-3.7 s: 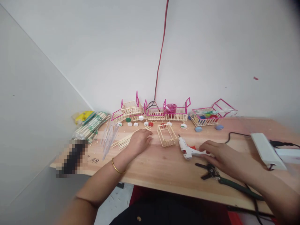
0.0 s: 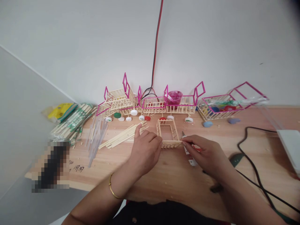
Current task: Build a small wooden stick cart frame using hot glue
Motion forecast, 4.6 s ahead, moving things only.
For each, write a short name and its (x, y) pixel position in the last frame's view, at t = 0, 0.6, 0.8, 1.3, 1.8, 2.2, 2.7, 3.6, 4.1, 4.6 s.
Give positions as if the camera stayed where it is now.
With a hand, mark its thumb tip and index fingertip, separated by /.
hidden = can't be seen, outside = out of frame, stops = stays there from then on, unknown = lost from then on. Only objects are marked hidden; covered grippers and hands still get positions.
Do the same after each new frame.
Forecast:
long wooden stick: (170, 142) (171, 140) (174, 143) (175, 149) (167, 143) (168, 144) (169, 143) stops
left hand: (161, 142)/(163, 143) (161, 142)/(163, 142) (163, 147)/(167, 144) (162, 151)/(166, 148) (157, 148)/(160, 147) (157, 147)/(159, 146) (159, 146)/(159, 145) stops
right hand: (185, 144)/(181, 142) (186, 144)/(182, 137) (186, 146)/(182, 137) (192, 154)/(187, 146) (256, 188)/(249, 182) (247, 187)/(240, 178) (189, 143)/(183, 140) (186, 144)/(181, 143) stops

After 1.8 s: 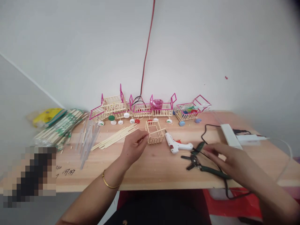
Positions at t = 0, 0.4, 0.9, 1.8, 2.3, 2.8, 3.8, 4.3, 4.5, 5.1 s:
green-handled wire cutters: (195, 161) (195, 161) (195, 161) (195, 161) (195, 161) (195, 161) (195, 161) (197, 145) (203, 140) (204, 145)
right hand: (207, 153)/(205, 153) (203, 155)/(201, 153) (169, 134)/(166, 133) (168, 135)/(165, 136) (167, 135)/(165, 136) (167, 135)/(165, 136) (210, 160)/(206, 160) (209, 156)/(207, 157) (215, 144)/(218, 146) (207, 151)/(203, 158)

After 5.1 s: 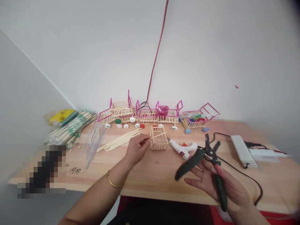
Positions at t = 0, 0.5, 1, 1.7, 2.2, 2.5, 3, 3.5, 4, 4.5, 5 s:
green-handled wire cutters: (210, 156) (190, 138) (193, 137) (166, 149) (162, 152) (162, 152) (164, 166) (167, 170) (168, 172) stops
long wooden stick: (156, 136) (170, 158) (170, 156) (162, 139) (164, 144) (164, 146) (153, 178) (156, 180) stops
left hand: (150, 140)/(152, 141) (162, 158)/(164, 160) (162, 156)/(164, 159) (154, 144)/(154, 145) (157, 149)/(155, 150) (157, 150)/(155, 150) (155, 175)/(170, 152) (160, 180)/(176, 166) (162, 181)/(177, 163) (162, 181)/(178, 166) (161, 180)/(175, 163)
right hand: (213, 162)/(209, 169) (193, 143)/(184, 142) (190, 148)/(173, 143) (167, 158)/(166, 143) (163, 159)/(161, 144) (166, 160)/(162, 148) (173, 175)/(157, 156) (175, 181)/(161, 170) (177, 181)/(159, 166) (175, 184)/(162, 175) (177, 185)/(163, 170)

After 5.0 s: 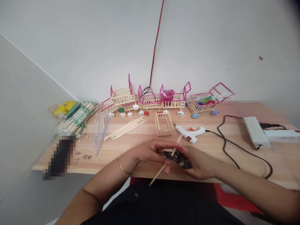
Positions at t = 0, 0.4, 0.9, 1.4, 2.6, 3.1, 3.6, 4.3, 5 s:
green-handled wire cutters: (177, 157) (179, 157) (161, 152) stops
long wooden stick: (165, 164) (147, 148) (149, 118) (146, 124) (146, 124) hidden hidden hidden hidden
left hand: (169, 165)/(183, 148) (155, 138)/(163, 129) (149, 124)/(152, 122) (162, 132)/(163, 131) (160, 130)/(163, 126) (160, 128)/(163, 128) (160, 128)/(163, 128) (160, 128)/(163, 128) (163, 129)/(167, 127)
right hand: (185, 168)/(170, 155) (192, 167)/(180, 157) (165, 163)/(163, 145) (176, 135)/(172, 129) (176, 127)/(173, 127) (176, 128)/(173, 126) stops

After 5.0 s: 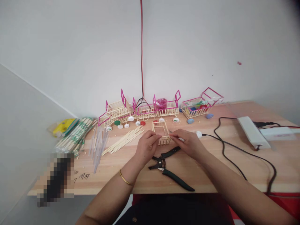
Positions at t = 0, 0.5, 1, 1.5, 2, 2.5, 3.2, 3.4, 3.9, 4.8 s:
white hot glue gun: (197, 134) (197, 134) (188, 141) (197, 130) (196, 131) (192, 131) (191, 131) (190, 130) (191, 130) (168, 140)
short wooden stick piece: (165, 137) (164, 136) (164, 136) (161, 136) (159, 133) (153, 129) (153, 129) (153, 129) (153, 128) (156, 131)
left hand: (159, 139)/(163, 137) (158, 139)/(161, 136) (157, 139)/(161, 136) (155, 139)/(159, 136) (153, 136)/(156, 135) (150, 133)/(150, 135) (151, 133)/(150, 135) (151, 133)/(150, 135) (151, 133)/(150, 135) (154, 135)/(154, 137)
right hand: (173, 137)/(169, 137) (195, 132)/(189, 130) (190, 140)/(184, 137) (184, 139)/(187, 138) (187, 145)/(193, 144) (185, 144)/(193, 145) (184, 144)/(192, 145) (184, 143)/(193, 144) (186, 144)/(193, 145) (174, 149)/(181, 151)

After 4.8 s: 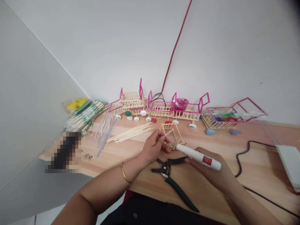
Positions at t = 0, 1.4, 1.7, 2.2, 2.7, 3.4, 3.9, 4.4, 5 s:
white hot glue gun: (202, 159) (217, 158) (223, 163) stops
short wooden stick piece: (168, 133) (167, 132) (172, 138) (172, 145) (171, 142) (172, 144) stops
left hand: (166, 137)/(165, 138) (161, 136)/(163, 137) (164, 141)/(166, 141) (168, 146)/(171, 146) (170, 148)/(167, 140) (167, 147)/(167, 144) (167, 147)/(168, 145) stops
right hand: (186, 158)/(193, 163) (213, 155)/(214, 150) (223, 154)/(221, 145) (179, 146)/(175, 144) (179, 141)/(179, 141) stops

